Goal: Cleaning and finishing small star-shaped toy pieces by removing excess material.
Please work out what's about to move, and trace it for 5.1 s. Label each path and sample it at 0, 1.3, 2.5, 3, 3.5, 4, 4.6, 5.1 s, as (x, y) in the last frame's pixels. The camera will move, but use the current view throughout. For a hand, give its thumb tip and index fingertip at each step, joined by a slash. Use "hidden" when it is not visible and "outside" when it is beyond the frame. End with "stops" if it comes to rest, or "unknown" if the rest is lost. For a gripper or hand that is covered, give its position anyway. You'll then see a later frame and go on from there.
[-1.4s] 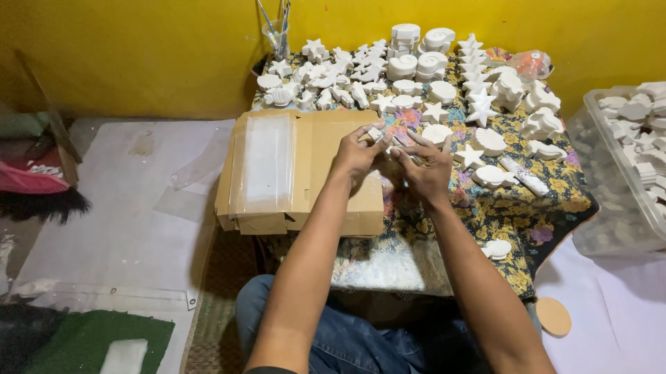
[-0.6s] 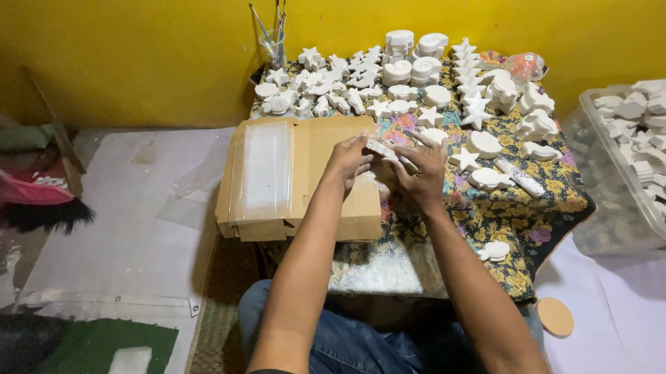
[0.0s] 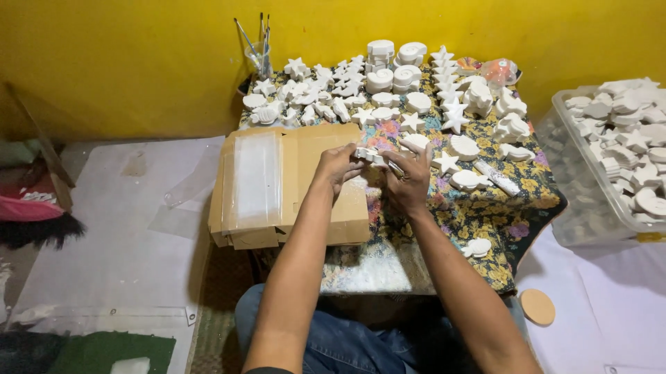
small white plaster figure: (370, 157) (380, 159) hidden (482, 119) stops
white plaster star: (455, 115) (455, 115) (455, 115) (455, 115) (455, 115) (459, 105) (475, 80) (459, 102)
left hand: (356, 142)/(356, 148) (352, 154)/(342, 132) (371, 146)/(337, 128) (373, 145)/(337, 126) (372, 139)/(339, 131) stops
right hand: (379, 163)/(384, 156) (386, 166)/(392, 158) (490, 102)/(504, 119) (477, 122)/(498, 148) (440, 117)/(471, 110) (441, 112)/(468, 115) (501, 89)/(458, 83) (447, 112)/(470, 105)

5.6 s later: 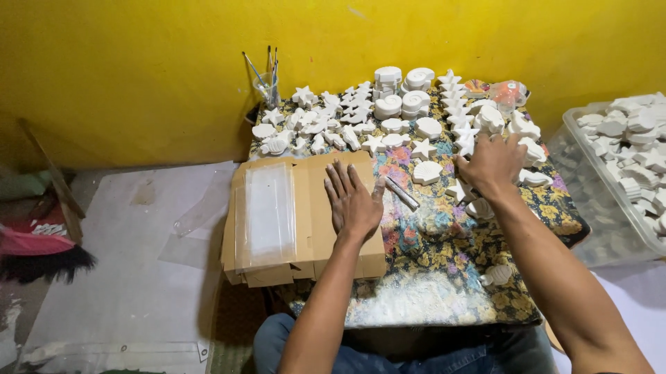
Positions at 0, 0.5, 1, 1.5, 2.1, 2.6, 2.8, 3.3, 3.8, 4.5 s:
white plaster star: (450, 79) (450, 79) (447, 80) (454, 64) (465, 43) (470, 52) (473, 43) (459, 54) (479, 66) hidden
right hand: (455, 158)/(480, 145) (452, 100)/(476, 88) (436, 85)/(465, 77) (437, 84)/(455, 79) (460, 47)/(472, 45) (489, 63)/(476, 44) (492, 53)/(476, 33) (455, 56)/(464, 40) (470, 73)/(475, 61) (471, 99)/(492, 82)

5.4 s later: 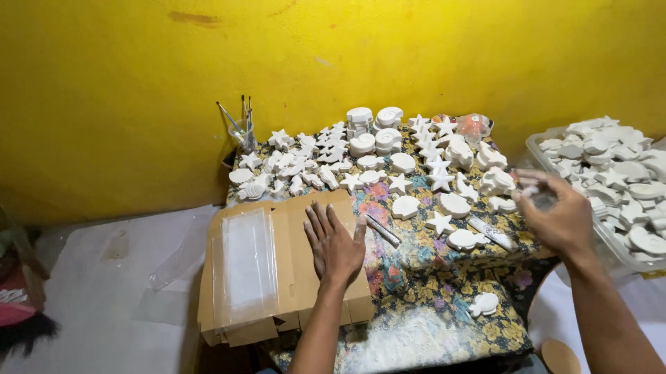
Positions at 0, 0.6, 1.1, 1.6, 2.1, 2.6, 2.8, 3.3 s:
left hand: (363, 221)/(326, 205) (357, 226)/(331, 207) (485, 337)/(467, 290) outside/(454, 350) (410, 373)/(398, 338) (419, 359)/(395, 324) (397, 341)/(395, 320) (405, 342)/(390, 320)
right hand: (516, 194)/(521, 175) (544, 365)/(555, 354) (499, 353)/(496, 329) (574, 280)/(530, 252) (578, 190)/(581, 188) (554, 172)/(568, 176) (551, 172)/(577, 175) (576, 152)/(587, 160)

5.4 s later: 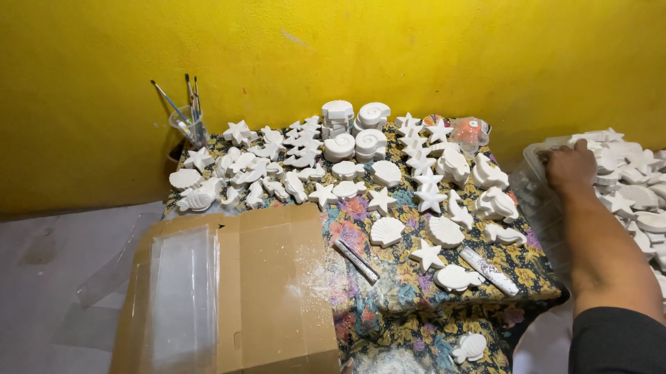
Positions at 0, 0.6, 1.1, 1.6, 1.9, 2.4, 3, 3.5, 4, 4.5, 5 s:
white plaster fish: hidden (552, 140) (531, 189) (452, 353) outside (335, 321) (317, 270) (324, 267) (325, 270) (327, 274) (326, 276)
metal craft knife: (356, 261) (356, 261) (356, 261) (356, 261) (356, 261) (356, 261) (354, 242) (342, 268) (346, 270) stops
right hand: (543, 158)/(542, 157) (556, 141)/(562, 130) (554, 197)/(557, 179) outside/(491, 355) outside (399, 314)/(407, 284) (355, 251)/(363, 242) (347, 279)/(331, 264) (343, 276)/(331, 262) (345, 280)/(334, 269) (349, 276)/(340, 262)

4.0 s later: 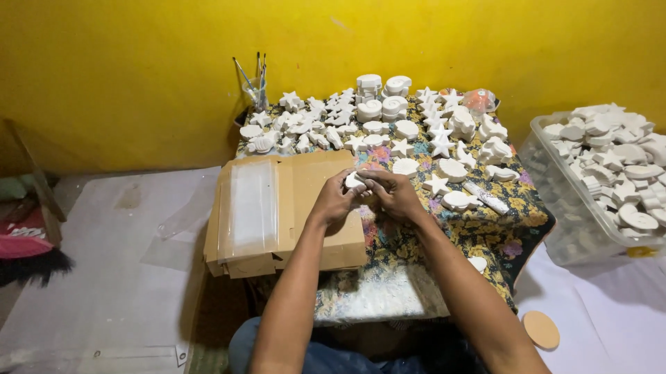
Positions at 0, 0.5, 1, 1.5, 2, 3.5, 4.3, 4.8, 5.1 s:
white plaster fish: (355, 181) (356, 185) (356, 186) (357, 185) (359, 185) (365, 187) (364, 191) (361, 186) (349, 176)
metal craft knife: (370, 183) (373, 184) (373, 183) (374, 183) (374, 188) hidden hidden (378, 183) (389, 173)
left hand: (367, 186)/(361, 170) (366, 189)/(362, 175) (367, 191)/(359, 173) (366, 194)/(361, 172) (364, 194)/(360, 172) (374, 204)/(366, 176) (378, 205)/(370, 176) (374, 201)/(362, 171) (358, 182)/(351, 165)
right hand: (368, 182)/(360, 171) (370, 183)/(362, 175) (373, 183)/(367, 173) (375, 188)/(367, 180) (368, 193)/(361, 184) (372, 194)/(366, 185) (374, 190)/(368, 181) (376, 179)/(371, 170) (387, 172)/(383, 160)

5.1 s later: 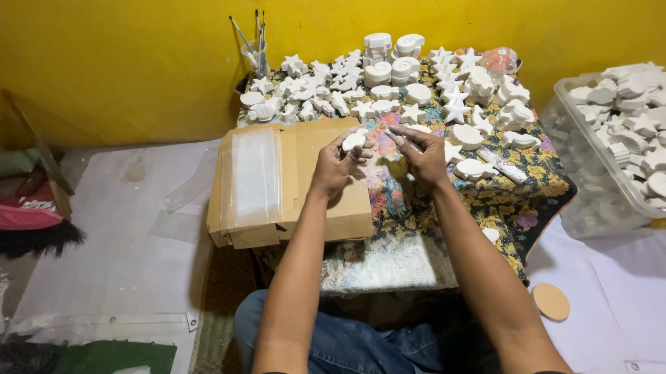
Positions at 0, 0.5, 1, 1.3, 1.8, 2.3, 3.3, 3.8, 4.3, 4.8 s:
white plaster fish: (354, 141) (348, 138) (379, 159) (401, 196) hidden hidden (429, 160) stops
metal craft knife: (398, 139) (396, 142) (428, 139) (430, 174) (434, 132) (416, 133) (404, 179) (380, 177) (382, 155) (399, 172)
flat cardboard stack with plastic sleeves: (291, 182) (291, 182) (291, 182) (291, 182) (291, 182) (291, 182) (272, 163) (263, 80) (261, 93) (274, 172)
left hand: (363, 148)/(356, 131) (352, 142)/(348, 128) (394, 179)/(375, 134) (408, 209)/(398, 171) (401, 212)/(368, 183) (255, 251)/(252, 252) (244, 190)/(224, 197) (265, 118)/(224, 106) (224, 142)/(191, 138) (223, 184)/(233, 200)
right hand: (395, 137)/(391, 124) (392, 140)/(388, 128) (431, 143)/(420, 140) (407, 179)/(420, 193) (411, 161)/(426, 154) (407, 153)/(430, 145) (384, 186)/(401, 193) (353, 178)/(348, 182) (372, 164)/(367, 157) (384, 173)/(374, 172)

